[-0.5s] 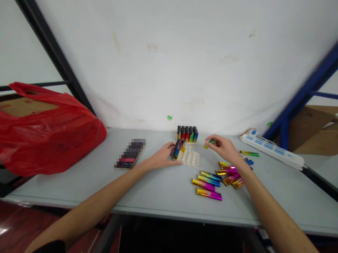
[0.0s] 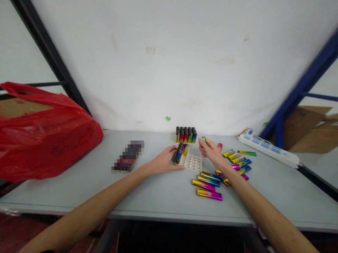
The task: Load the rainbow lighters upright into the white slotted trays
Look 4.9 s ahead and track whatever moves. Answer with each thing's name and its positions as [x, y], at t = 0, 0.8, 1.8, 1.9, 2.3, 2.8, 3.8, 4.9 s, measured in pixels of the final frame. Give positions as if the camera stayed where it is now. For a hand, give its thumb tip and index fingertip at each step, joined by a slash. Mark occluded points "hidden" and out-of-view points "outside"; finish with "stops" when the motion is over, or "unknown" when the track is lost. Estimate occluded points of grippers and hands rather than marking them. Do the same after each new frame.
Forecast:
green-gold lighter: [204, 141] [192, 156] [185, 151] stops
magenta-gold lighter: hidden hidden hidden hidden hidden hidden [208, 136] [198, 143]
right hand: [198, 138]/[202, 148] [188, 146]/[194, 154] [225, 142]/[232, 142] [230, 146]/[237, 146] [224, 149]/[227, 149] [222, 166]/[216, 153] [200, 137]/[200, 134] [196, 140]/[194, 145]

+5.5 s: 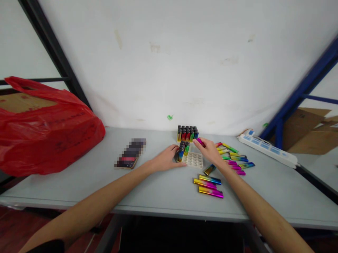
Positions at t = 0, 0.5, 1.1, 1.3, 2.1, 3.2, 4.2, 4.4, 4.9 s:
magenta-gold lighter: [200, 143] [201, 142] [194, 148] [189, 152] [187, 151] [187, 151] [187, 151] [187, 151] hidden
green-gold lighter: hidden hidden hidden hidden [220, 156] [203, 143] [194, 155] [188, 155] [186, 154]
right hand: [192, 140]/[200, 148] [194, 139]/[200, 147] [188, 148]/[193, 154] [185, 153]/[190, 155] [224, 158]/[221, 158] [197, 139]/[200, 148] [189, 148]/[197, 156] [187, 152]/[193, 158] [196, 150]/[201, 156]

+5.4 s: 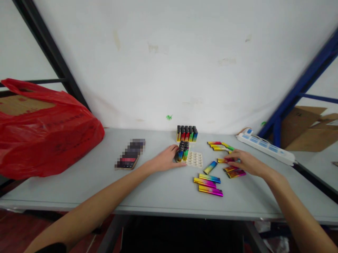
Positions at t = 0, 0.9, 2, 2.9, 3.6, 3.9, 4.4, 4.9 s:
magenta-gold lighter: [226, 160] [201, 136] [192, 156] [182, 156] stops
magenta-gold lighter: hidden hidden hidden hidden hidden [231, 166] [230, 163] [218, 151]
left hand: [187, 165]/[183, 150] [187, 165]/[185, 149] [187, 166]/[184, 150] [170, 163]/[163, 145] [184, 167]/[181, 149] [188, 166]/[185, 146] [182, 166]/[181, 150] [182, 165]/[182, 150]
right hand: [227, 162]/[224, 161] [198, 133]/[199, 141] [188, 150]/[196, 158] [194, 146]/[196, 156] [222, 163]/[218, 160] [224, 163]/[220, 162] [225, 161]/[227, 160] [219, 154]/[219, 155]

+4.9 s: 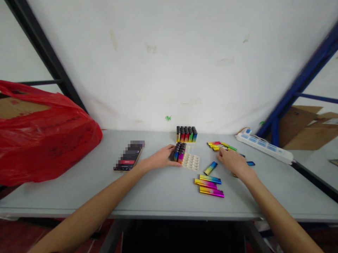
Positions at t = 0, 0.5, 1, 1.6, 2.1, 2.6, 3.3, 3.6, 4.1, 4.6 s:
magenta-gold lighter: [218, 152] [205, 139] [202, 147] [201, 145] [191, 148] [188, 149] stops
blue-gold lighter: [210, 168] [210, 168] [210, 168] [210, 168] [210, 168] [210, 168] [212, 157] [212, 154] [211, 142] [201, 140]
blue-gold lighter: [210, 179] [210, 179] [210, 179] [210, 179] [210, 179] [210, 179] [212, 167] [213, 162] stops
magenta-gold lighter: [205, 184] [205, 184] [205, 184] [205, 184] [205, 184] [205, 184] [206, 172] [208, 165] stops
magenta-gold lighter: [212, 192] [212, 192] [212, 192] [212, 192] [212, 192] [212, 192] [211, 178] [213, 171] stops
right hand: [218, 154]/[219, 155] [203, 142]/[202, 138] [196, 136]/[202, 149] [196, 136]/[195, 147] [189, 145]/[190, 145] [196, 153]/[195, 151] [206, 178]/[201, 163] [214, 157]/[206, 152] [209, 145]/[207, 142] [199, 132]/[199, 139]

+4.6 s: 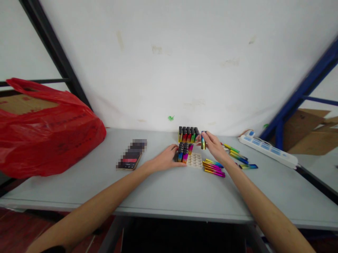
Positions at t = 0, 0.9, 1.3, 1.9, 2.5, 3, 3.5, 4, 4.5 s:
blue-gold lighter: [203, 141] [200, 148] [201, 148] [201, 144] [192, 151] stops
green-gold lighter: [232, 148] [232, 148] [232, 148] [232, 148] [232, 148] [230, 147] [228, 145] [212, 140] [207, 144]
right hand: [201, 132]/[201, 140] [196, 139]/[201, 152] [197, 138]/[201, 154] [196, 142]/[196, 146] [190, 149]/[192, 152] [213, 140]/[211, 140] [227, 146]/[227, 145] [210, 135]/[210, 143] [199, 139]/[205, 150]

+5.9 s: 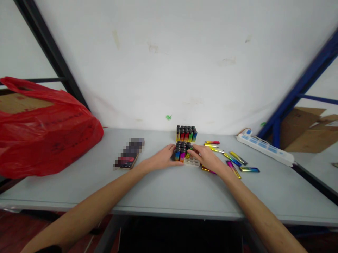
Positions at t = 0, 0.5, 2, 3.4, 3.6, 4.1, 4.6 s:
silver-gold lighter: [217, 150] [217, 150] [204, 142] [192, 155] [189, 156] stops
red-gold lighter: [212, 142] [212, 142] [212, 142] [212, 142] [212, 142] [212, 142] [207, 148]
right hand: [187, 150]/[192, 156] [188, 153]/[191, 155] [202, 138]/[200, 140] [189, 149]/[197, 157] [187, 154]/[193, 159] [209, 142]/[206, 140] [208, 150]/[206, 150]

